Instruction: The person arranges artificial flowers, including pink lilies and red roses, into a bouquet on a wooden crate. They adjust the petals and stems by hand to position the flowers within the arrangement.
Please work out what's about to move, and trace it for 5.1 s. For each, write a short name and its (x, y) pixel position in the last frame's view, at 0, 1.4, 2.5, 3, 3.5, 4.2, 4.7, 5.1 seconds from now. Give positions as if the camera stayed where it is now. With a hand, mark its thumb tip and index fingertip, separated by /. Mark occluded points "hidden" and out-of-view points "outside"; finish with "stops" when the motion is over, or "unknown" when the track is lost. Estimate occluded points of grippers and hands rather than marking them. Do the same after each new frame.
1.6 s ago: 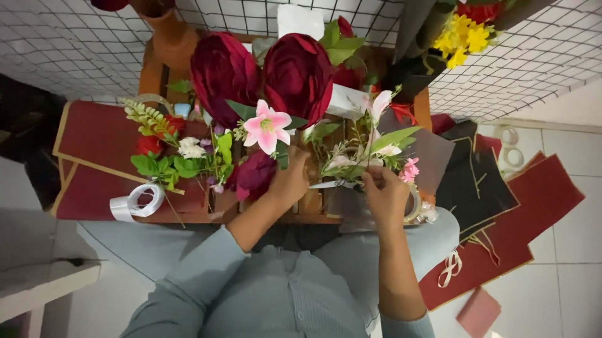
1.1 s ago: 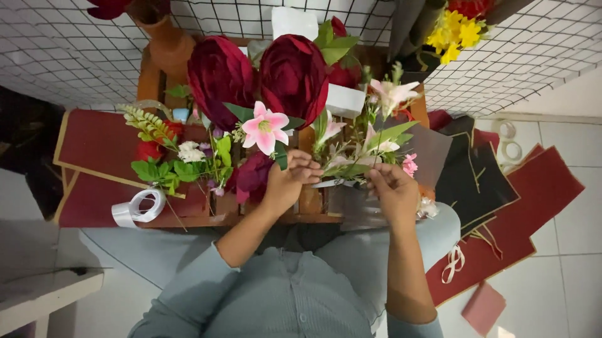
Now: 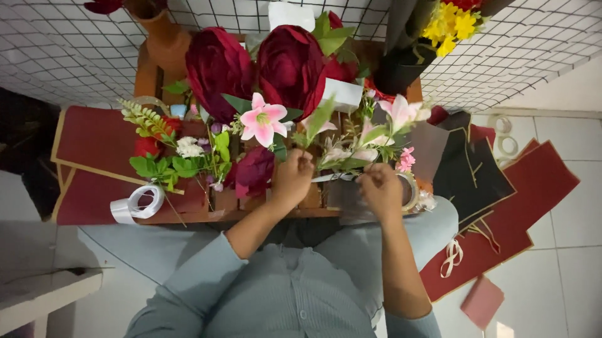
pink artificial lily stem: (369, 139) (371, 148) (318, 175) (302, 181) (299, 185) (297, 190) (295, 182) (306, 171)
pale pink lily sprig with leaves: (402, 115) (445, 151) (382, 111) (379, 116) stops
left hand: (308, 165)/(309, 158) (331, 176)/(320, 160) (307, 183)/(308, 184) (283, 180)/(295, 181) (285, 182)/(293, 185) (279, 186)/(289, 185) (279, 182)/(285, 187) (293, 176)/(300, 175)
right hand: (365, 177)/(366, 173) (355, 178)/(355, 177) (344, 166)/(351, 165) (333, 174)/(321, 162) (313, 182)/(313, 177) (303, 184)/(298, 175) (308, 168)/(308, 164) (314, 164)/(311, 165)

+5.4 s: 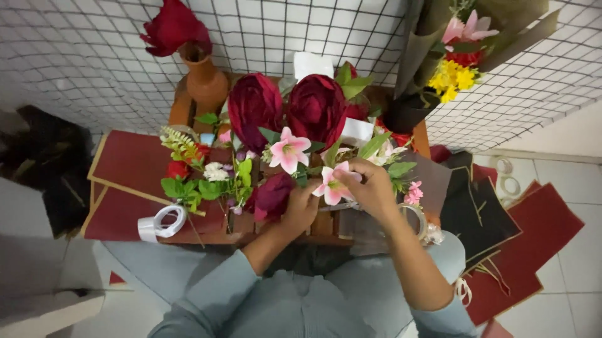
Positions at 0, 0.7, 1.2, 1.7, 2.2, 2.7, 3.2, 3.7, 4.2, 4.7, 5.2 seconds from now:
left hand: (319, 190)/(324, 185) (319, 182)/(318, 192) (321, 182)/(325, 186) (318, 179)/(330, 174) (317, 184)/(325, 180) (312, 183)/(319, 182) (319, 182)/(329, 182) (315, 184)/(322, 178) (318, 175)/(328, 179) (320, 182)/(321, 183) (322, 181)/(322, 180)
right hand: (338, 175)/(340, 178) (345, 173)/(344, 163) (339, 170)/(336, 171) (352, 171)/(351, 159) (342, 170)/(345, 168) (357, 160)/(356, 152) (338, 171)/(336, 168) (344, 159)/(341, 153) (337, 168)/(338, 174) (345, 158)/(343, 155) (338, 166)/(336, 170)

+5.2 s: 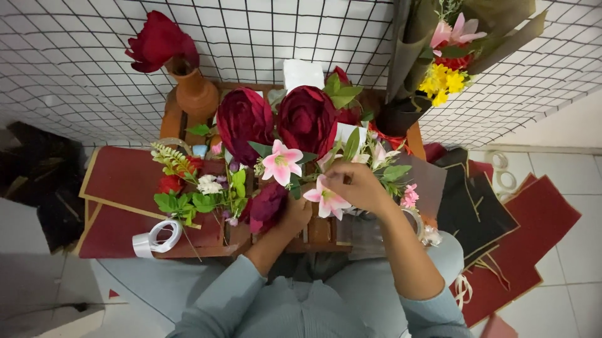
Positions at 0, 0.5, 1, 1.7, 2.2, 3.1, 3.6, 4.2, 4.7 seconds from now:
right hand: (327, 178)/(326, 182) (323, 176)/(323, 179) (321, 186)/(320, 168) (331, 176)/(328, 170) (325, 185)/(326, 182) (326, 179)/(327, 176) (329, 176)/(330, 175) (330, 190)/(331, 182) (348, 174)/(348, 171)

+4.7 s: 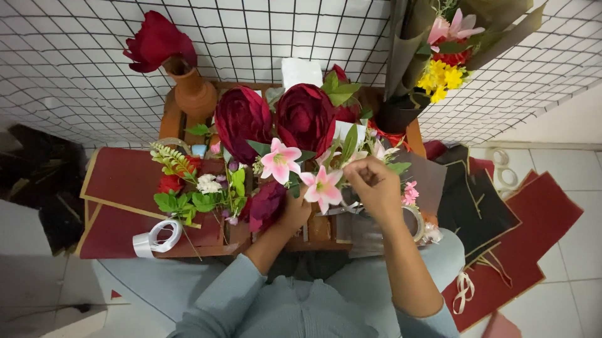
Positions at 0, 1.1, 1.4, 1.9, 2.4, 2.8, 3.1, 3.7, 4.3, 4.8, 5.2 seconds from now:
pink artificial lily stem: (321, 187) (324, 185) (326, 183) (329, 185) (331, 185) (333, 186) (336, 187) (340, 182) stops
left hand: (305, 196)/(314, 180) (310, 188)/(312, 191) (312, 188)/(316, 188) stops
right hand: (346, 172)/(345, 169) (343, 190)/(348, 175) (336, 190)/(335, 205) (362, 179)/(354, 190) (341, 185)/(343, 195) (336, 193)/(340, 181) (333, 191)/(336, 193) (352, 188)/(357, 163) (340, 186)/(339, 204) (347, 187)/(344, 201) (359, 182)/(354, 195)

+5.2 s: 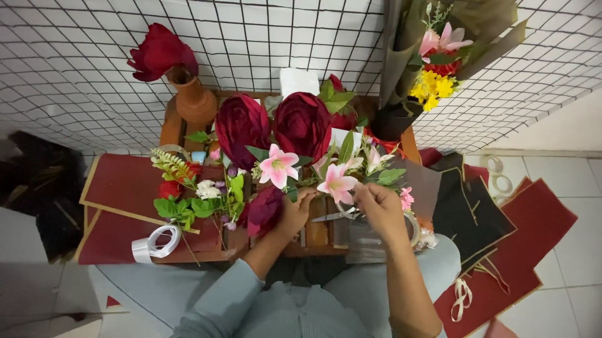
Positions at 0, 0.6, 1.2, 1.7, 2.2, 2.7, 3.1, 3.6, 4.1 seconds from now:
right hand: (357, 189)/(352, 202) (338, 191)/(342, 209) (352, 192)/(350, 207) (346, 185)/(345, 197) (367, 185)/(364, 196) (336, 191)/(335, 211) (357, 190)/(353, 203) (334, 190)/(336, 205) (349, 188)/(346, 205)

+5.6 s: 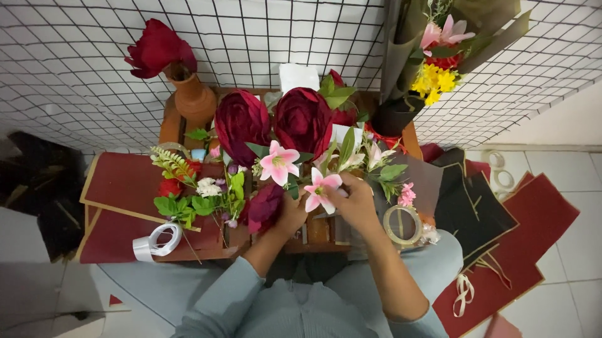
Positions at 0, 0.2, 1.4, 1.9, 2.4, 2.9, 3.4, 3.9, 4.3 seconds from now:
left hand: (310, 190)/(316, 191) (313, 190)/(319, 192) (313, 192)/(309, 201) (316, 190)/(313, 198) (308, 190)/(307, 200) (308, 190)/(311, 188) (310, 192)/(311, 199) stops
right hand: (327, 189)/(329, 191) (325, 190)/(334, 195) (325, 188)/(332, 192) (331, 179)/(332, 174) (326, 180)/(322, 182) (325, 190)/(320, 180) (323, 186)/(323, 191) (324, 181)/(322, 175) (319, 183)/(329, 187)

